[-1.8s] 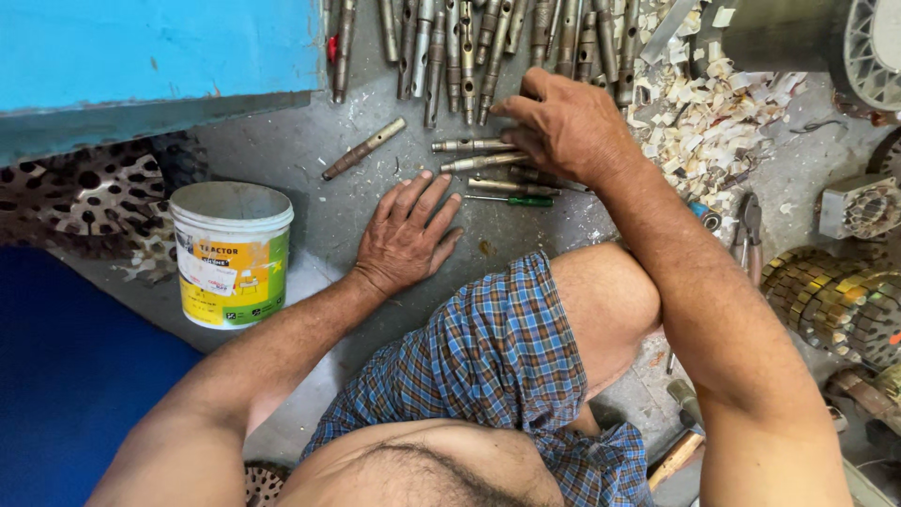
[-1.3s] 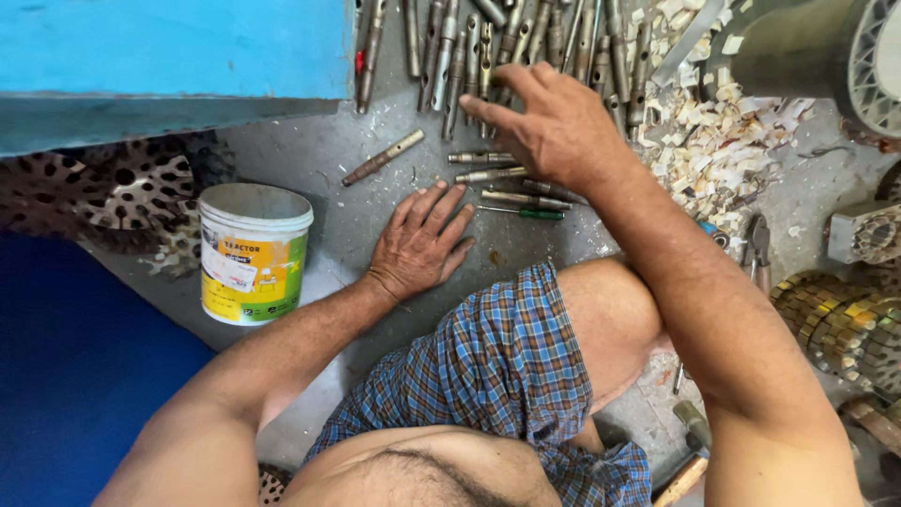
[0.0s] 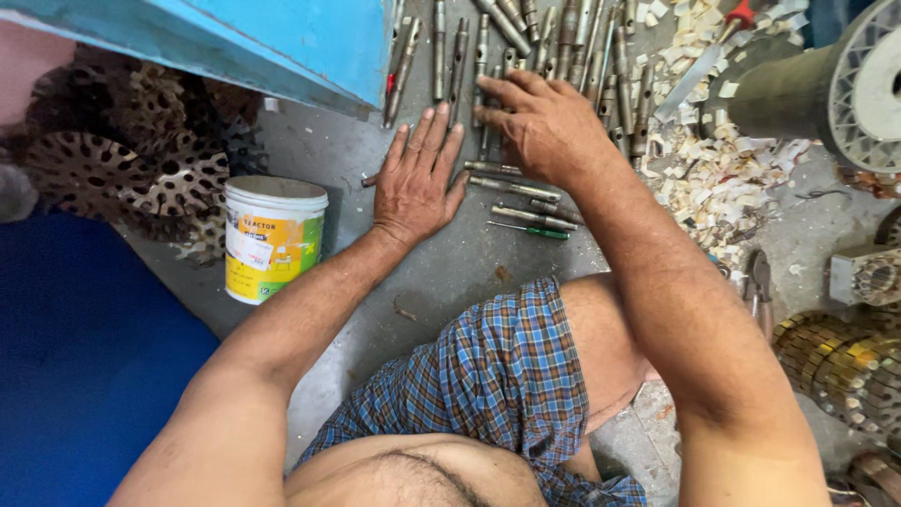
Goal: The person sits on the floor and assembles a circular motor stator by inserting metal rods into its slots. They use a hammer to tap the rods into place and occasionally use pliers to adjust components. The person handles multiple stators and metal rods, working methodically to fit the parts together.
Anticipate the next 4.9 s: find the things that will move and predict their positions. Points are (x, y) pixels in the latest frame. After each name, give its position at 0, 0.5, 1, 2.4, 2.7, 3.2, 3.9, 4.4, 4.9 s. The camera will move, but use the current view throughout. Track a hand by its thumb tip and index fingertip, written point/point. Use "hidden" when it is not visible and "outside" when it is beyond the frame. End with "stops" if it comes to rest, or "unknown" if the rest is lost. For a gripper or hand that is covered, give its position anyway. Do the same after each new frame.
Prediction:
steel shaft rod with holes: hidden hidden outside outside outside (535, 75) (736, 419) outside outside
left hand: (465, 177)/(456, 125) (467, 173)/(462, 130) (466, 155)/(409, 99) (484, 162)/(451, 102) (485, 166)/(453, 107) (477, 160)/(445, 107) (618, 349)/(641, 305) outside/(707, 498) outside
right hand: (506, 141)/(479, 106) (491, 116)/(468, 101) (494, 123)/(470, 98) (488, 115)/(507, 41) (519, 54)/(517, 16) (523, 71)/(541, 69) (691, 400)/(714, 382) outside outside

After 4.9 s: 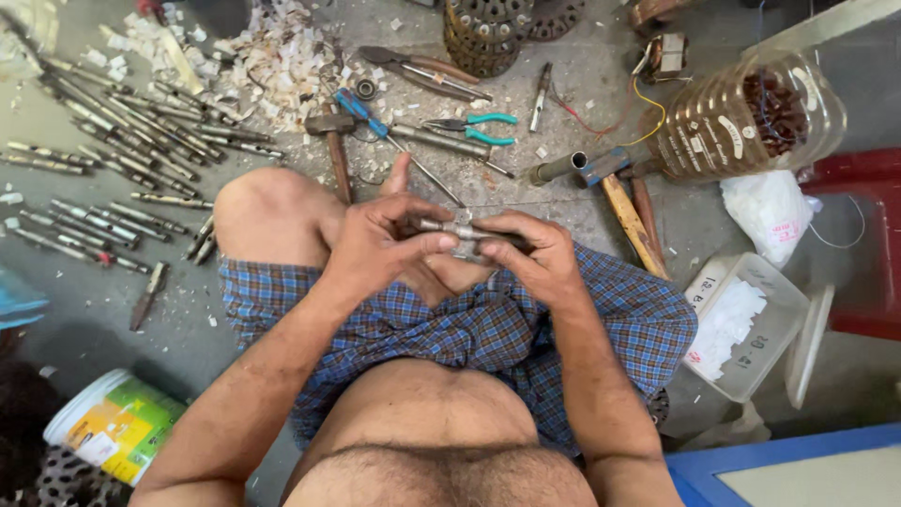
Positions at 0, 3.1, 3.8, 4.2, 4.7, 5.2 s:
steel shaft rod with holes: (465, 231) (493, 92) (453, 174) (414, 227) (431, 254) (432, 224)
rusty slotted stator disc: hidden hidden (535, 169) (495, 210) (500, 220) (504, 228)
left hand: (450, 240)/(447, 217) (495, 132)/(490, 120) (476, 175)/(479, 174) (460, 214)/(459, 199) (477, 241)/(471, 212) (471, 218)/(475, 205)
right hand: (486, 246)/(481, 227) outside (585, 194)/(577, 166) (541, 249)/(539, 227) (520, 260)/(525, 242) (545, 233)/(544, 217)

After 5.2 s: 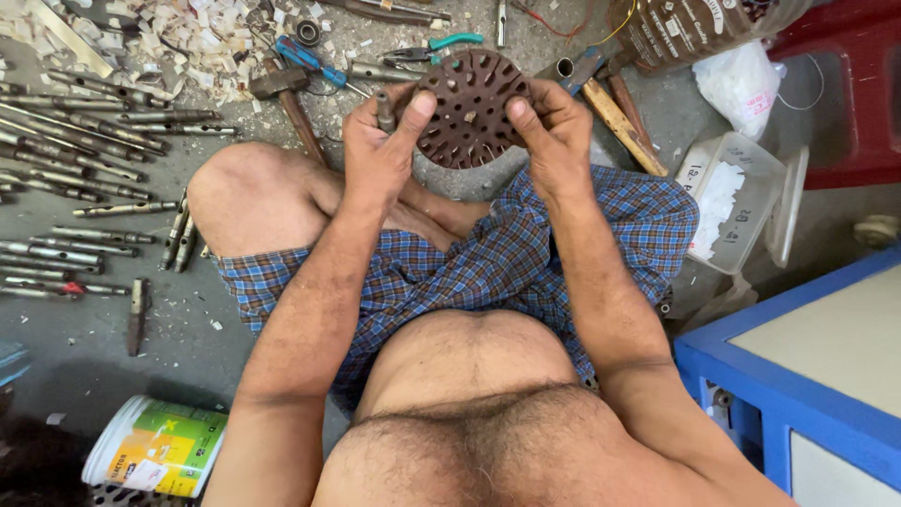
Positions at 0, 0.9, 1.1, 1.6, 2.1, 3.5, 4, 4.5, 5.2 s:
steel shaft rod with holes: (384, 113) (424, 153) (431, 149) (443, 148) (468, 137) (496, 123) stops
rusty slotted stator disc: (470, 108) (485, 129) (491, 146) (491, 161) (495, 164) (488, 101) (456, 98) (450, 103) (447, 102)
short hollow metal pipe: (553, 72) (553, 72) (553, 72) (553, 72) (553, 72) (538, 71) hidden hidden outside
left hand: (429, 102)/(431, 87) (470, 154)/(461, 129) (474, 154)/(456, 131) (475, 159)/(474, 146) (489, 153)/(480, 147) (473, 109)/(474, 100) (433, 81)/(433, 81) stops
right hand: (517, 104)/(511, 87) (526, 124)/(529, 96) (530, 129)/(534, 113) (525, 143)/(527, 135) (530, 151)/(527, 150) (526, 81)/(546, 55) unknown

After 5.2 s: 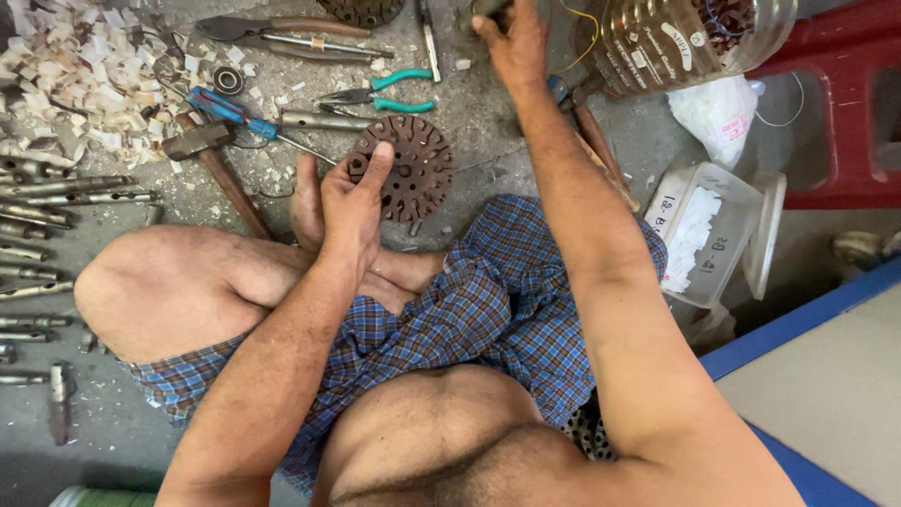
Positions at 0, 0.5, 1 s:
short hollow metal pipe: (486, 14) (516, 13) (459, 56)
left hand: (384, 152)/(391, 145) (404, 168)/(394, 146) (419, 168)/(404, 144)
right hand: (474, 20)/outside (497, 22)/(513, 7) (477, 72)/(502, 36)

